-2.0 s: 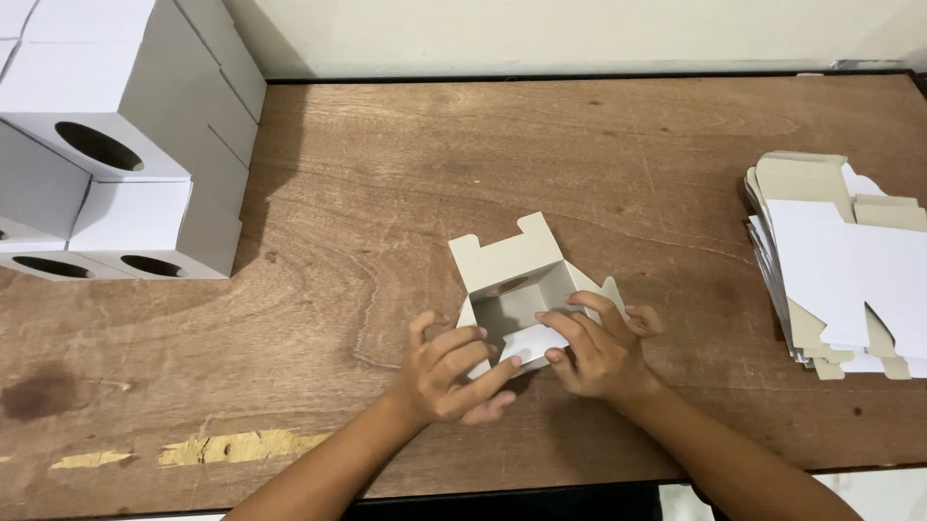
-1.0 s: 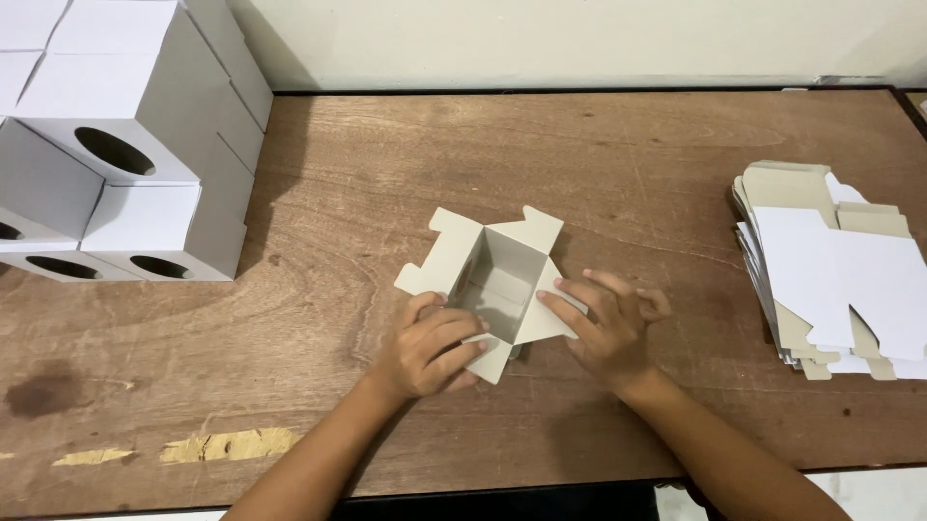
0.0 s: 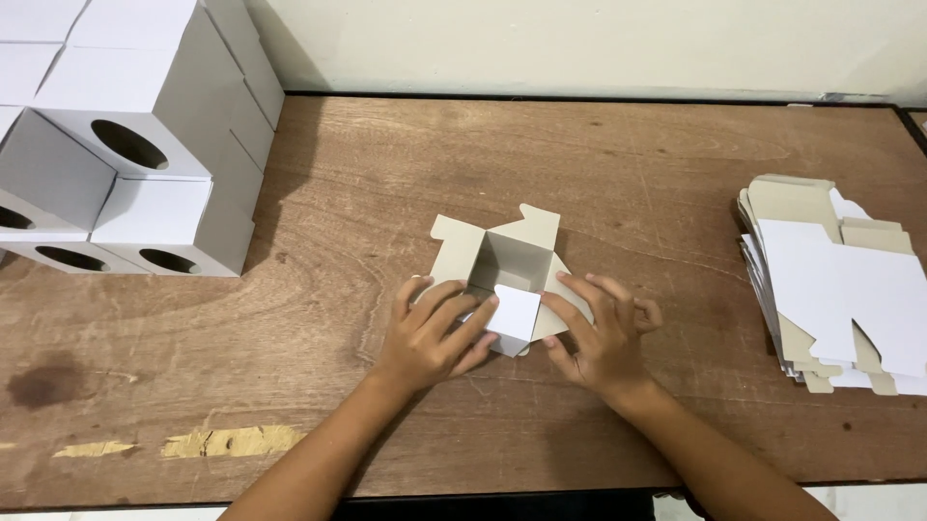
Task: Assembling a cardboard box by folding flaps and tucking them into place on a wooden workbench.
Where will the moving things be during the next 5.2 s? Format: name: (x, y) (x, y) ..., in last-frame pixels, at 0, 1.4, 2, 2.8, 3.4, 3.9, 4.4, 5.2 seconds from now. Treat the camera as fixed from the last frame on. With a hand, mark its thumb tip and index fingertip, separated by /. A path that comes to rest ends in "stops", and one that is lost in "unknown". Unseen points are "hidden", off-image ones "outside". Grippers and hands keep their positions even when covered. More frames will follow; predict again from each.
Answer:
left hand: (495, 333)/(499, 306) (513, 341)/(506, 332) (515, 343)/(511, 337) (515, 344)/(518, 340) (518, 341)/(517, 338) (505, 329)/(502, 329) (501, 328)/(490, 330) (426, 374)/(436, 280)
right hand: (541, 342)/(538, 298) (529, 340)/(533, 338) (524, 346)/(534, 344) (526, 346)/(528, 341) (526, 343)/(530, 340) (531, 337)/(534, 335) (534, 340)/(536, 331) (542, 356)/(546, 350)

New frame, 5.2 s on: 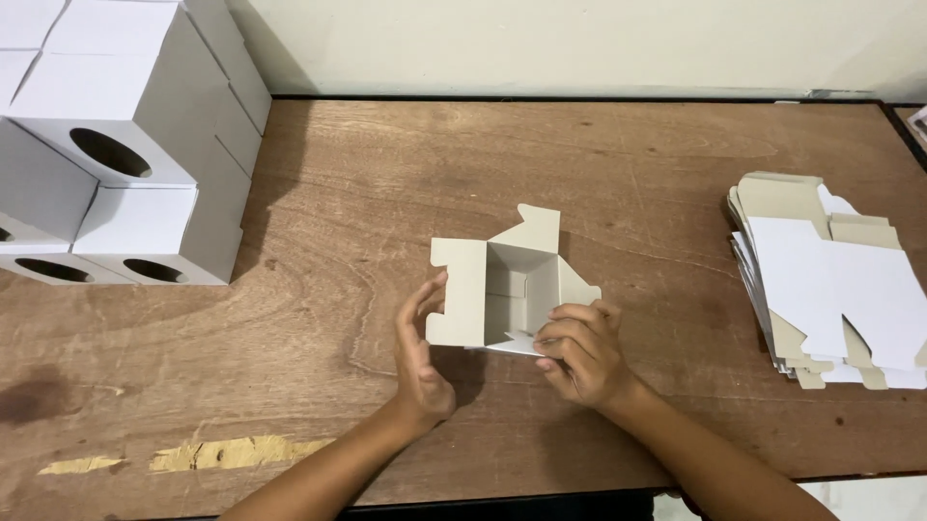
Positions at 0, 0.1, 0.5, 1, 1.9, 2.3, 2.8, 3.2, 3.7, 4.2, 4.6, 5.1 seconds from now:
white cardboard box with oval window: (510, 295) (511, 299) (515, 313) (498, 309) (472, 295) (468, 294) (470, 294) (493, 294) stops
left hand: (418, 382)/(427, 286) (410, 382)/(425, 295) (443, 373)/(466, 291) (495, 448)/(498, 334) (505, 435)/(444, 277) (520, 413)/(421, 275) (500, 340)/(418, 271) (492, 335)/(440, 274) (501, 341)/(440, 262) (486, 344)/(444, 260) (492, 344)/(429, 257) (501, 350)/(440, 256)
right hand: (536, 359)/(540, 353) (540, 359)/(546, 358) (539, 368)/(550, 372) (519, 381)/(529, 340) (517, 383)/(517, 383) (506, 406)/(517, 404) (510, 398)/(524, 405) (531, 334)/(560, 311) (531, 336)/(581, 310) (527, 340)/(528, 334) (542, 341)/(524, 329) (519, 351)/(542, 338)

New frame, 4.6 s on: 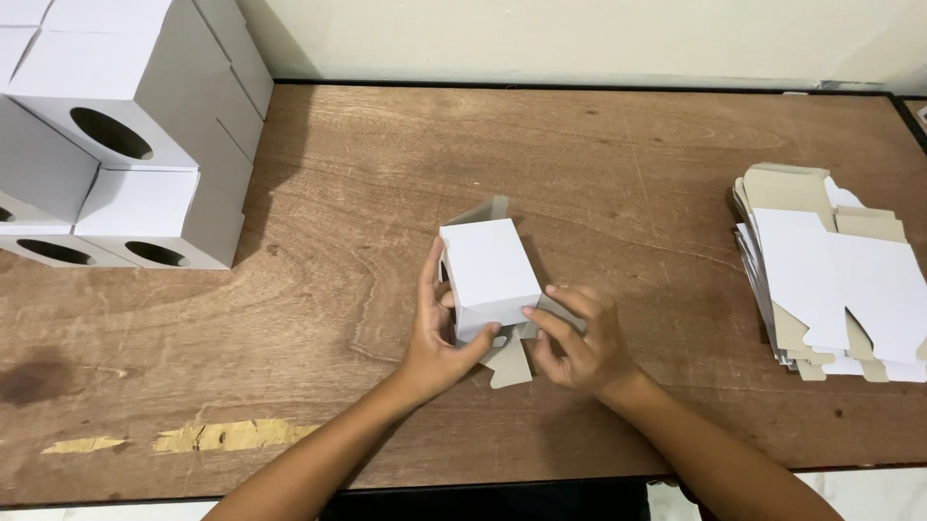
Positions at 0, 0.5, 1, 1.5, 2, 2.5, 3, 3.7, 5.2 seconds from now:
left hand: (495, 330)/(433, 243) (504, 336)/(444, 242) (510, 340)/(464, 249) (509, 343)/(475, 257) (510, 346)/(483, 266) (510, 348)/(485, 269) (503, 331)/(475, 254) (490, 314)/(437, 249) (504, 324)/(446, 243)
right hand: (544, 329)/(527, 316) (522, 339)/(544, 326) (515, 335)/(552, 325) (516, 334)/(555, 337) (521, 335)/(558, 336) (524, 333)/(559, 334) (540, 319)/(554, 324) (536, 314)/(544, 322) (522, 322)/(534, 323)

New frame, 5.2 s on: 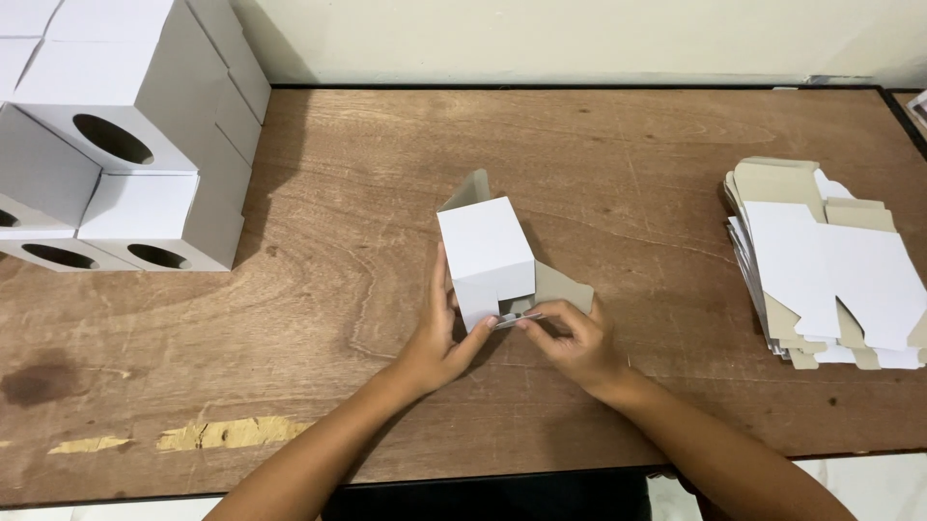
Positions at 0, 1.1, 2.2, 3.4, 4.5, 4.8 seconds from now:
white cardboard box with oval window: (490, 263) (496, 265) (494, 263) (468, 255) (478, 265) (491, 285)
left hand: (498, 318)/(440, 240) (498, 326)/(451, 251) (495, 323)/(447, 247) (487, 305)/(423, 232) (501, 338)/(425, 246) (496, 345)/(434, 263)
right hand: (516, 316)/(529, 317) (514, 314)/(546, 323) (516, 304)/(548, 324) (508, 307)/(495, 291) (537, 327)/(536, 283) (532, 361)/(544, 318)

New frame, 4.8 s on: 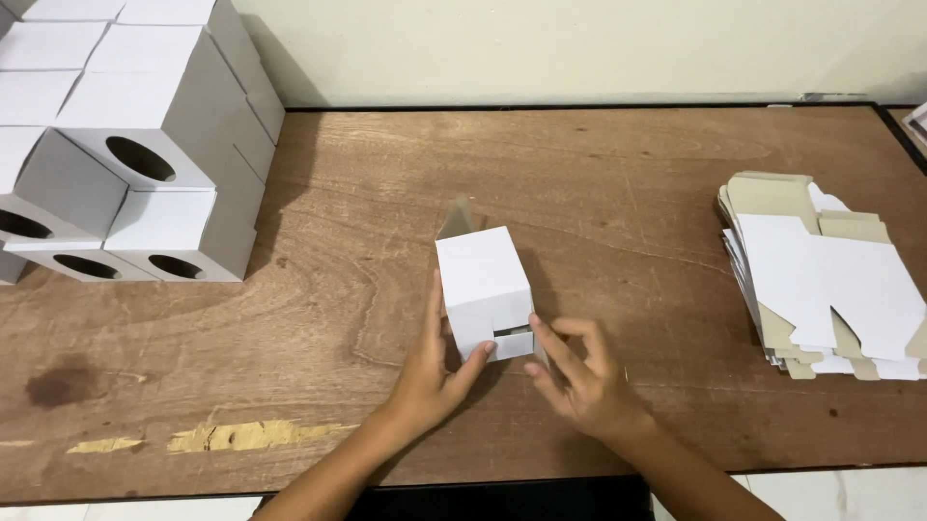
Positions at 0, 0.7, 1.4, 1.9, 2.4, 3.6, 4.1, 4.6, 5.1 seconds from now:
white cardboard box with oval window: (487, 291) (487, 298) (514, 299) (497, 337) (513, 344) (511, 361) stops
left hand: (491, 347)/(432, 269) (506, 369)/(436, 277) (505, 376)/(457, 287) (459, 330)/(458, 298) (481, 345)/(486, 306) (497, 348)/(488, 320) (495, 352)/(488, 324) stops
right hand: (527, 365)/(538, 322) (509, 387)/(516, 325) (529, 365)/(577, 313) (526, 390)/(562, 294) (526, 362)/(534, 300) (525, 359)/(530, 322) (527, 359)/(531, 325) (529, 357)/(525, 328) (530, 361)/(523, 333)

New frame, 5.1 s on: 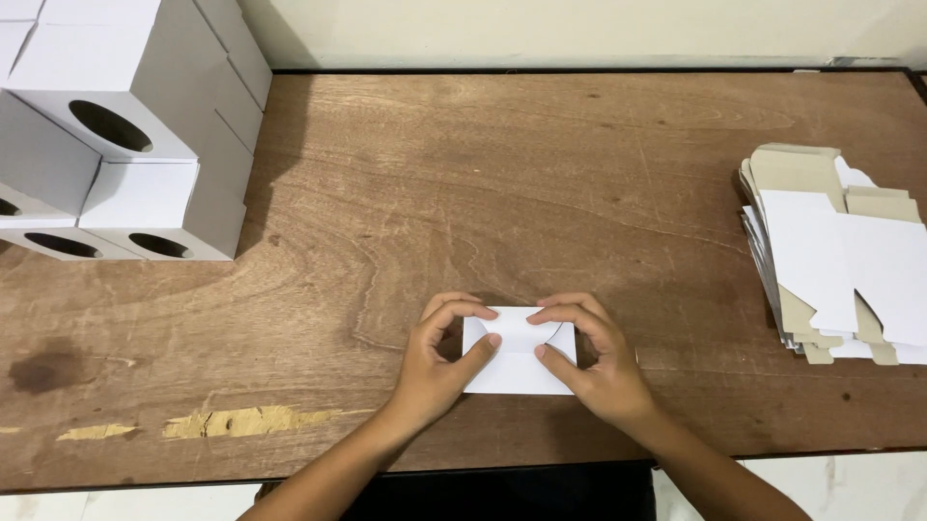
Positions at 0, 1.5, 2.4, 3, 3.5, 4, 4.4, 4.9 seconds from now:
white cardboard box with oval window: (519, 349) (519, 349) (510, 352) (498, 342) (496, 343) (496, 347) (498, 339) (502, 335)
left hand: (497, 335)/(494, 314) (479, 337)/(500, 331) (499, 347)/(511, 334) (486, 334)/(491, 327) (487, 335)/(489, 322) (481, 340)/(487, 333) (486, 348)/(484, 320) (480, 343)/(483, 316)
right hand: (539, 347)/(532, 318) (541, 344)/(529, 332) (541, 348)/(519, 332) (506, 401)/(516, 318) (506, 401)/(514, 320) (500, 418)/(509, 337) (505, 405)/(518, 326) (521, 388)/(527, 309)

